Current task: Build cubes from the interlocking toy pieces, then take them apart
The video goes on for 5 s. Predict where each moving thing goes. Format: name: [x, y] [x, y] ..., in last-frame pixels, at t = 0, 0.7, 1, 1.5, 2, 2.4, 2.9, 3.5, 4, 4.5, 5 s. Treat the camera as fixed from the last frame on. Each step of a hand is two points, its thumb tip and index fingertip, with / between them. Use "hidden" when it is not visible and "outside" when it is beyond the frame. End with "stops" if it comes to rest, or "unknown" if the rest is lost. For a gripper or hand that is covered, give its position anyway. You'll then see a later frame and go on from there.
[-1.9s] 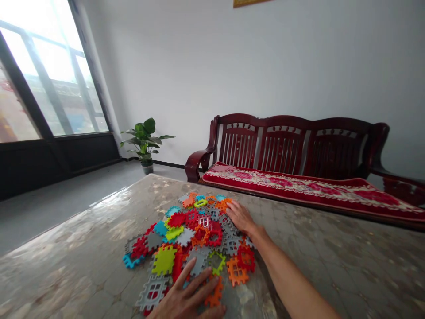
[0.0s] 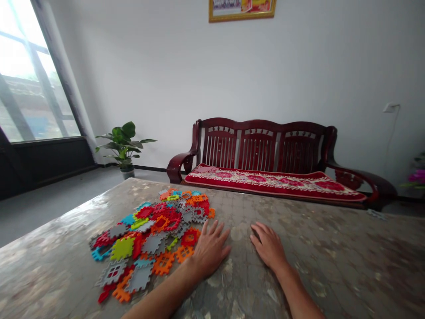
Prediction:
left hand: [228, 246]/[229, 231] [235, 249]/[234, 233] [237, 247]/[236, 232] stops

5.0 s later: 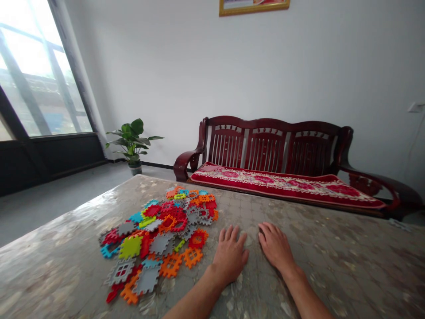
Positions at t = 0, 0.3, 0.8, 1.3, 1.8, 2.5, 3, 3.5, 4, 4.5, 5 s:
pile of colorful interlocking toy pieces: [159, 237] [159, 237] [159, 237] [159, 237] [159, 237] [159, 237] [159, 237] [159, 237] [167, 231] [182, 238] [202, 244]
left hand: [248, 250]/[247, 235] [249, 250]/[247, 234] [249, 250]/[247, 235] [249, 250]/[247, 235] [249, 250]/[247, 235] [248, 250]/[247, 235] [236, 243]/[234, 228] [201, 207]/[201, 197] [146, 215]/[142, 213] [173, 221]/[170, 215] [202, 227]/[200, 218]

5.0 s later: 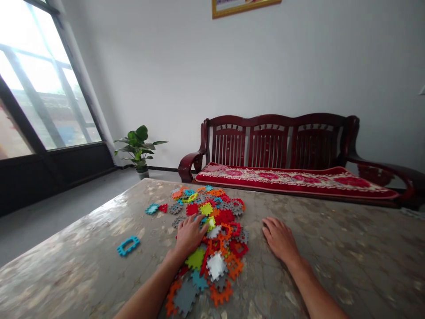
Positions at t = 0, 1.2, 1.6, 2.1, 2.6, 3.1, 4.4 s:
pile of colorful interlocking toy pieces: [207, 239] [244, 236] [242, 237] [242, 234] [240, 227] [243, 225] [255, 231]
left hand: [207, 225]/[205, 216] [243, 258]/[243, 225] [232, 294]/[236, 249] [236, 268]/[247, 245] [253, 277]/[271, 255] [265, 225]/[268, 213] [294, 253]/[300, 221]
right hand: [266, 228]/[263, 221] [292, 214]/[284, 213] [285, 215]/[279, 213] [285, 215]/[279, 214] [279, 219]/[272, 219] [286, 214]/[279, 216] [307, 214]/[300, 212]

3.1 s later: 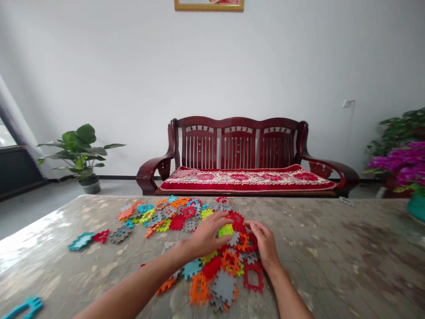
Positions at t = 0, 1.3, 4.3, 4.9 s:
pile of colorful interlocking toy pieces: [206, 244] [216, 252] [216, 256] [217, 256]
left hand: [230, 239]/[234, 223] [259, 272]/[264, 230] [176, 203]/[172, 203] [163, 202]/[160, 198]
right hand: [251, 222]/[246, 224] [271, 218]/[266, 216] [260, 223]/[257, 222] [260, 225]/[259, 223]

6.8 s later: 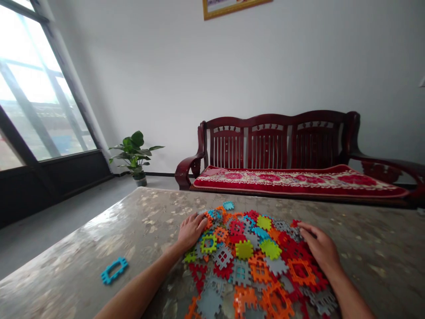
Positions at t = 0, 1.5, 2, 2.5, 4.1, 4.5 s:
left hand: [204, 221]/[206, 215] [162, 237]/[158, 225] [150, 257]/[149, 243] [196, 253]/[196, 238] [247, 207]/[247, 208] [249, 197]/[253, 206]

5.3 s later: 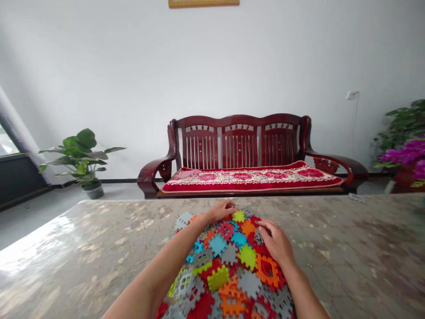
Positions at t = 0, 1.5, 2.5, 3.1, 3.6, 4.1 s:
pile of colorful interlocking toy pieces: [224, 268] [224, 275] [226, 274] [226, 274] [225, 273] [221, 277]
left hand: [236, 211]/[237, 210] outside [194, 302]/[209, 278] [193, 299]/[198, 293] [189, 260]/[189, 259] [163, 287]/[169, 270]

